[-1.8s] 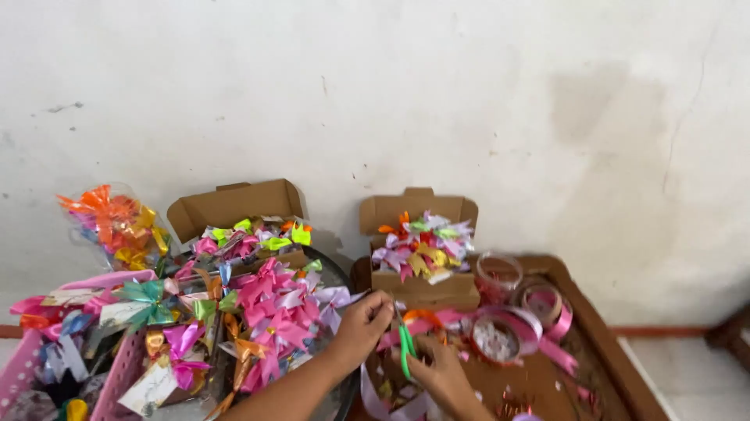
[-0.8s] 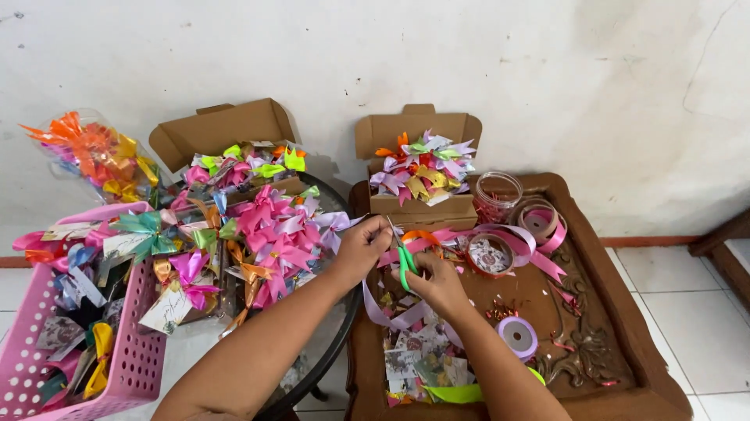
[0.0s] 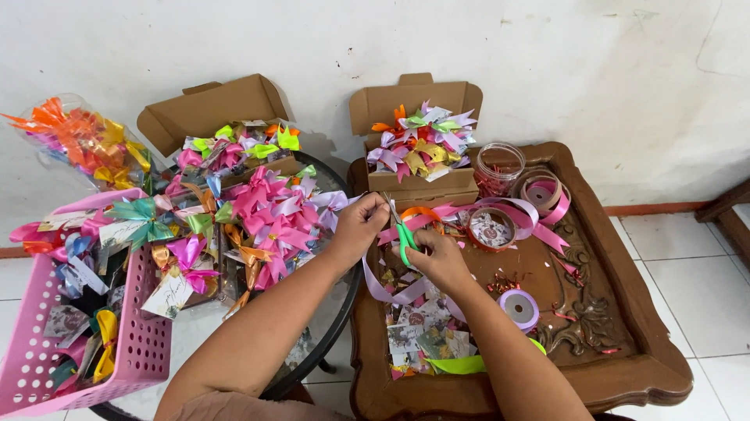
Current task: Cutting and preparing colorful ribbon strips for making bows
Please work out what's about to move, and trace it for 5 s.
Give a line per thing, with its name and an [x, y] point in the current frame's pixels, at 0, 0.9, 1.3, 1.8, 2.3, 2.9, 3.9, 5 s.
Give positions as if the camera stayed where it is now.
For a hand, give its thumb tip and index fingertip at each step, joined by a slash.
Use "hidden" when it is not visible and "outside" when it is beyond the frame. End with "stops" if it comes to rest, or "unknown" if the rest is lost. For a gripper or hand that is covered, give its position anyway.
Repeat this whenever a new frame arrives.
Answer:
left hand: [385, 208]/[388, 219] [386, 207]/[394, 211] [381, 198]/[390, 203] [374, 194]/[383, 202] [382, 200]/[390, 207] [387, 204]/[391, 207] [382, 202]/[387, 205] [387, 208]/[393, 207]
right hand: [403, 253]/[415, 261] [395, 249]/[407, 243] [408, 244]/[414, 241] [405, 257]/[412, 254] [405, 255]/[409, 255] [412, 244]/[415, 247] [402, 257]/[408, 260] [401, 253]/[410, 259]

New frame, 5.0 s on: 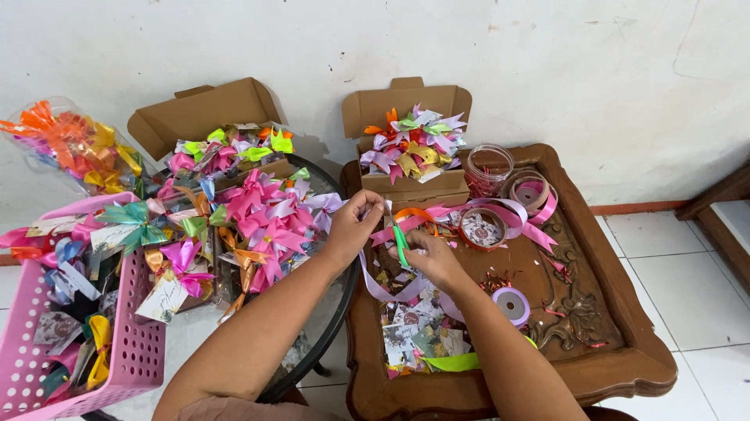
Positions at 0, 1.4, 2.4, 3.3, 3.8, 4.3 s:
green-handled scissors: [398, 235] [401, 226] [419, 213] [409, 219] [418, 219] [416, 220]
lavender ribbon strip: [370, 284] [370, 285] [364, 270] [368, 262] [378, 260] [386, 260]
left hand: [378, 208]/[384, 207] [380, 209]/[383, 208] [392, 219]/[388, 189] [395, 218]/[396, 196] [397, 220]/[400, 196] [398, 226]/[404, 208]
right hand: [392, 252]/[402, 258] [400, 246]/[406, 251] [404, 231]/[410, 220] [395, 239]/[406, 222] stops

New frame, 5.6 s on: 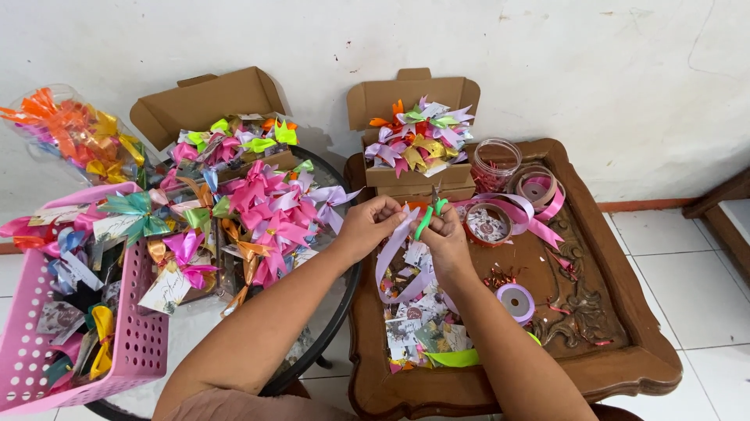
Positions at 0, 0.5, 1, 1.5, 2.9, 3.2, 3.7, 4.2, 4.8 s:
green-handled scissors: [431, 209] [430, 210] [433, 209] [432, 209] [434, 210] [422, 218] [404, 231] [420, 219] [427, 211]
lavender ribbon strip: [386, 255] [384, 255] [384, 258] [384, 258] [393, 249] [389, 243] [392, 219] [400, 230] [397, 247]
left hand: [402, 216]/[399, 217] [398, 216]/[402, 215] [401, 224]/[405, 219] [403, 225]/[405, 219] [392, 208]/[396, 203] [393, 203]/[397, 199] [390, 201]/[393, 196] [394, 207]/[395, 202] [402, 218]/[402, 213]
right hand: [410, 224]/[433, 212] [408, 224]/[430, 211] [410, 223]/[437, 208] [407, 224]/[437, 209] [405, 223]/[421, 210] [395, 230]/[408, 216] [385, 249]/[390, 234] [395, 232]/[406, 219] [404, 227]/[431, 212]

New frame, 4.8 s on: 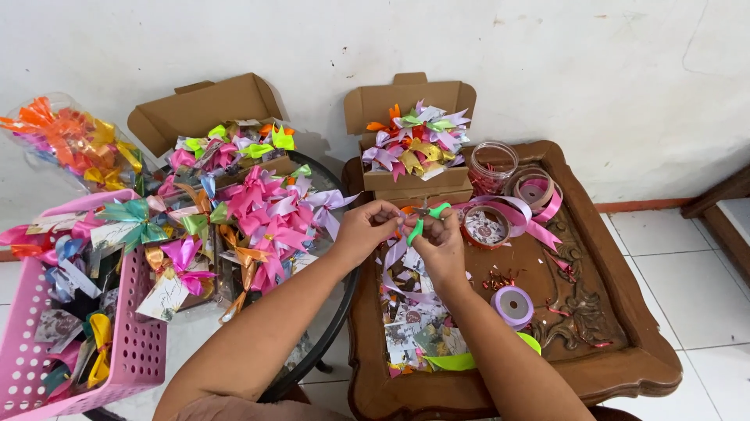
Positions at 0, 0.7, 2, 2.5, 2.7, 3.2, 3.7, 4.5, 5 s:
green-handled scissors: [424, 216] [426, 215] [398, 228] stops
lavender ribbon strip: [395, 253] [395, 259] [376, 257] stops
left hand: [399, 224]/[400, 218] [402, 229]/[402, 216] [384, 209]/[385, 204] [383, 209]/[386, 203] [383, 210]/[384, 204] [383, 211]/[384, 207] [383, 209]/[384, 205] [381, 205]/[386, 214] [383, 206]/[387, 212]
right hand: [402, 232]/[428, 217] [403, 229]/[431, 215] [396, 252]/[405, 249] stops

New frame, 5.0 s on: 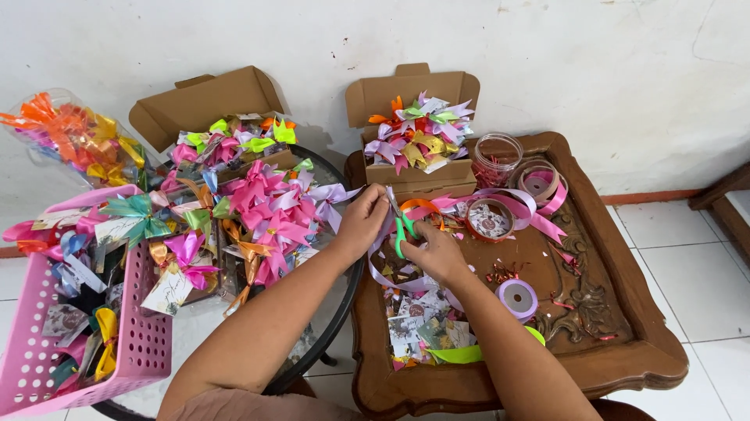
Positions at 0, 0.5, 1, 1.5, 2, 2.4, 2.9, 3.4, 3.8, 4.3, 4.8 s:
lavender ribbon strip: [374, 251] [375, 269] stops

